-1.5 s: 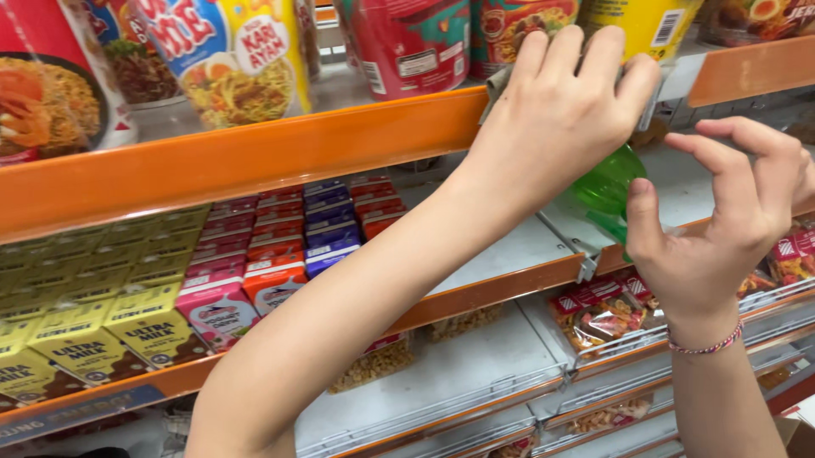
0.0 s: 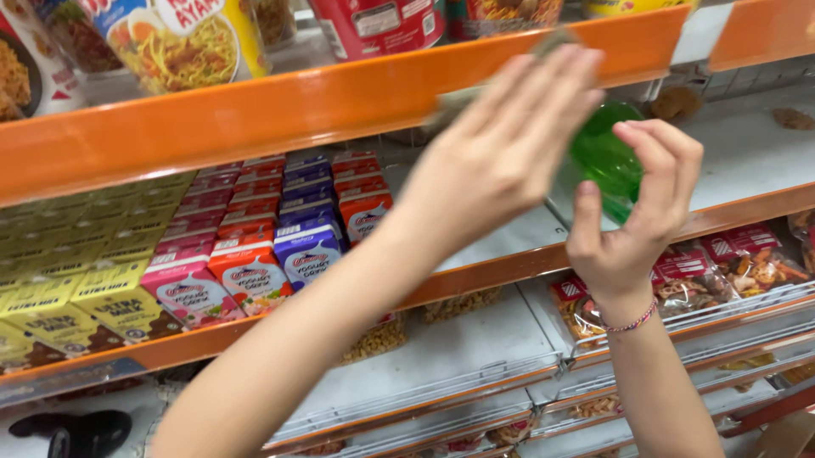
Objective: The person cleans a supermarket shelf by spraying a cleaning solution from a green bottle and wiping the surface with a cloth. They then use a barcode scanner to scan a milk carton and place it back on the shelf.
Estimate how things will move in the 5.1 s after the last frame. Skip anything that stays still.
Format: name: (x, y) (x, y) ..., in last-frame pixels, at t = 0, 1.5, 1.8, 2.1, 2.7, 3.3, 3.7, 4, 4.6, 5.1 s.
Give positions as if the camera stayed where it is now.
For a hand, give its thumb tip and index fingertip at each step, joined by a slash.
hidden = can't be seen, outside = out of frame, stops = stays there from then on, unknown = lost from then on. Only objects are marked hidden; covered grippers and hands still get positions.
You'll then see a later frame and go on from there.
olive green cloth: (490, 89) (477, 263) (315, 302) (392, 291) (483, 274) (477, 263) (541, 244) (475, 263) (483, 263) (433, 273)
left hand: (537, 140)/(575, 81) (494, 292)/(514, 258) (349, 329)/(355, 300) (414, 326)/(431, 295) (510, 307)/(529, 269) (494, 293)/(510, 261) (551, 283)/(569, 249) (488, 299)/(501, 263) (494, 296)/(513, 263) (449, 306)/(452, 274)
right hand: (587, 176)/(621, 135) (545, 296)/(557, 267) (522, 298)/(533, 269) (532, 294)/(544, 266) (579, 304)/(591, 276) (569, 339)/(582, 312) (601, 343)/(613, 317) (600, 319)/(605, 292) (587, 314)/(587, 290) (494, 341)/(489, 313)

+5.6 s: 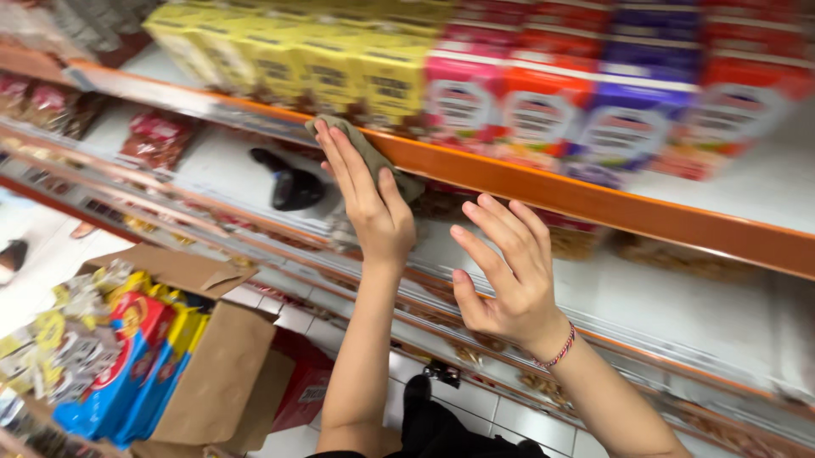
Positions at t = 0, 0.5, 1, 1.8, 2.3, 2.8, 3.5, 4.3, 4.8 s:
olive green cloth: (367, 153) (198, 92) (174, 88) (240, 111) (288, 129) (471, 180) outside (586, 308) (694, 350)
left hand: (382, 169)/(334, 130) (211, 100)/(154, 72) (190, 104)/(142, 73) (255, 143)/(234, 106) (298, 162)/(308, 130) (485, 219)/(528, 193) outside (582, 327)/(620, 319) (702, 381)/(756, 371)
right hand: (461, 265)/(457, 230) (280, 213)/(262, 168) (257, 177)/(250, 120) (248, 177)/(240, 128) (270, 215)/(272, 205) (456, 308)/(471, 302) (810, 442)/outside (801, 452)/(805, 446) (778, 452)/(784, 442)

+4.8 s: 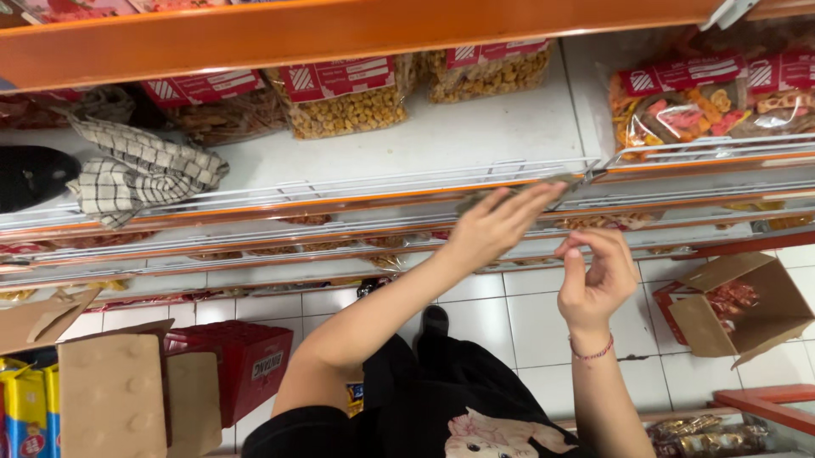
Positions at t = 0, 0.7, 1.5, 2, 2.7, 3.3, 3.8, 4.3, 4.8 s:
olive green cloth: (509, 191) (484, 185) (271, 204) (186, 221) outside outside outside outside (173, 225)
left hand: (524, 213)/(552, 186) (487, 210)/(505, 180) (285, 217)/(239, 202) (190, 227)/(120, 228) outside outside outside outside (157, 242)/(126, 224)
right hand: (574, 244)/(575, 234) (537, 236)/(535, 224) (383, 245)/(374, 237) (269, 277)/(255, 270) (27, 287)/(6, 283) outside (7, 275)/outside (40, 276)/(20, 272) (81, 245)/(66, 239)

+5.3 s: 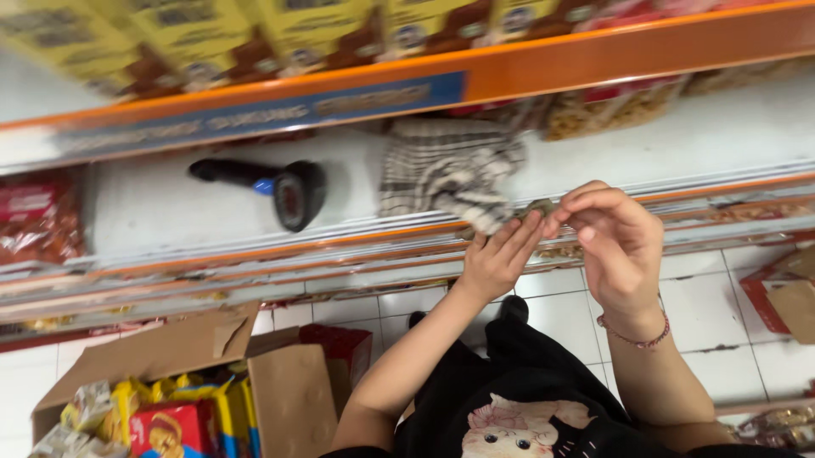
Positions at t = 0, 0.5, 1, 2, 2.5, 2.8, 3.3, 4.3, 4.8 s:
olive green cloth: (528, 211) (696, 182) outside (760, 145) stops
black and white checkered cloth: (452, 172) (452, 172) (452, 172) (452, 172) (452, 169) (502, 182) (617, 211) outside outside
left hand: (524, 241)/(539, 218) (706, 201)/(750, 173) outside (660, 190)/(685, 163) (473, 227)/(480, 195) (443, 232)/(458, 206) (621, 322)/(586, 211) unknown
right hand: (581, 229)/(571, 207) (810, 220)/(811, 201) outside (800, 182)/outside (509, 202)/(502, 167) (539, 175)/(547, 164) (713, 213)/(699, 173) unknown

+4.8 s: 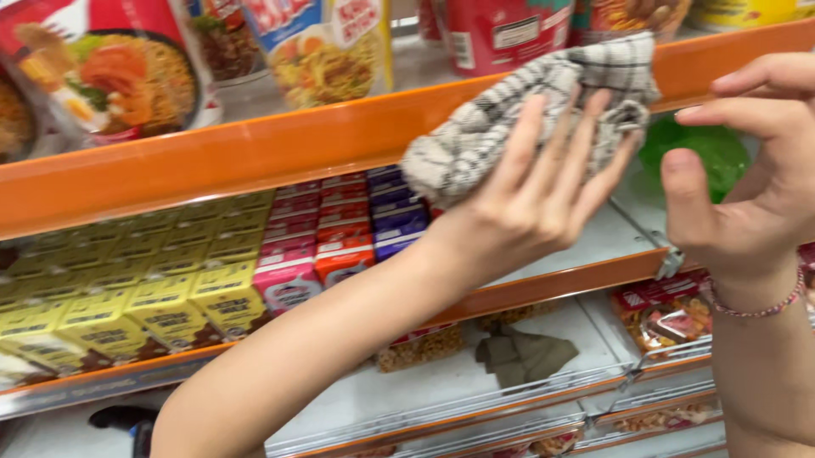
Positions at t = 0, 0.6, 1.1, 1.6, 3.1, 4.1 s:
black and white checkered cloth: (535, 117) (591, 98) (381, 88) (629, 56) (416, 98) outside
left hand: (579, 175)/(622, 121) (659, 161)/(707, 102) (474, 113)/(526, 8) (742, 83)/outside (480, 103)/(586, 15) outside
right hand: (676, 157)/(699, 122) (769, 82)/outside (694, 85)/(727, 53) (758, 81)/outside (595, 146)/(623, 79) (71, 309)/outside

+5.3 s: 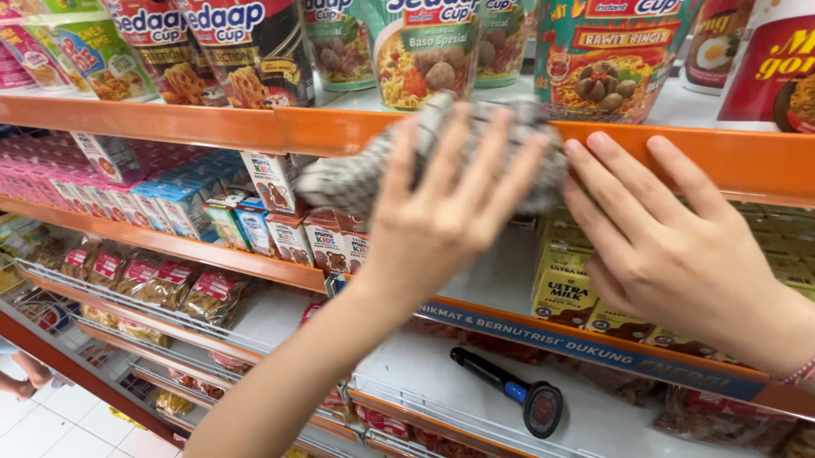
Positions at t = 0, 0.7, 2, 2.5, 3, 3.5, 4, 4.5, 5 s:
black and white checkered cloth: (433, 159) (366, 137) (649, 183) outside outside outside outside outside outside
left hand: (501, 174)/(542, 121) (375, 169)/(426, 107) (699, 210)/(760, 144) outside outside outside outside outside outside
right hand: (597, 243)/(587, 182) (485, 153)/(479, 134) unknown

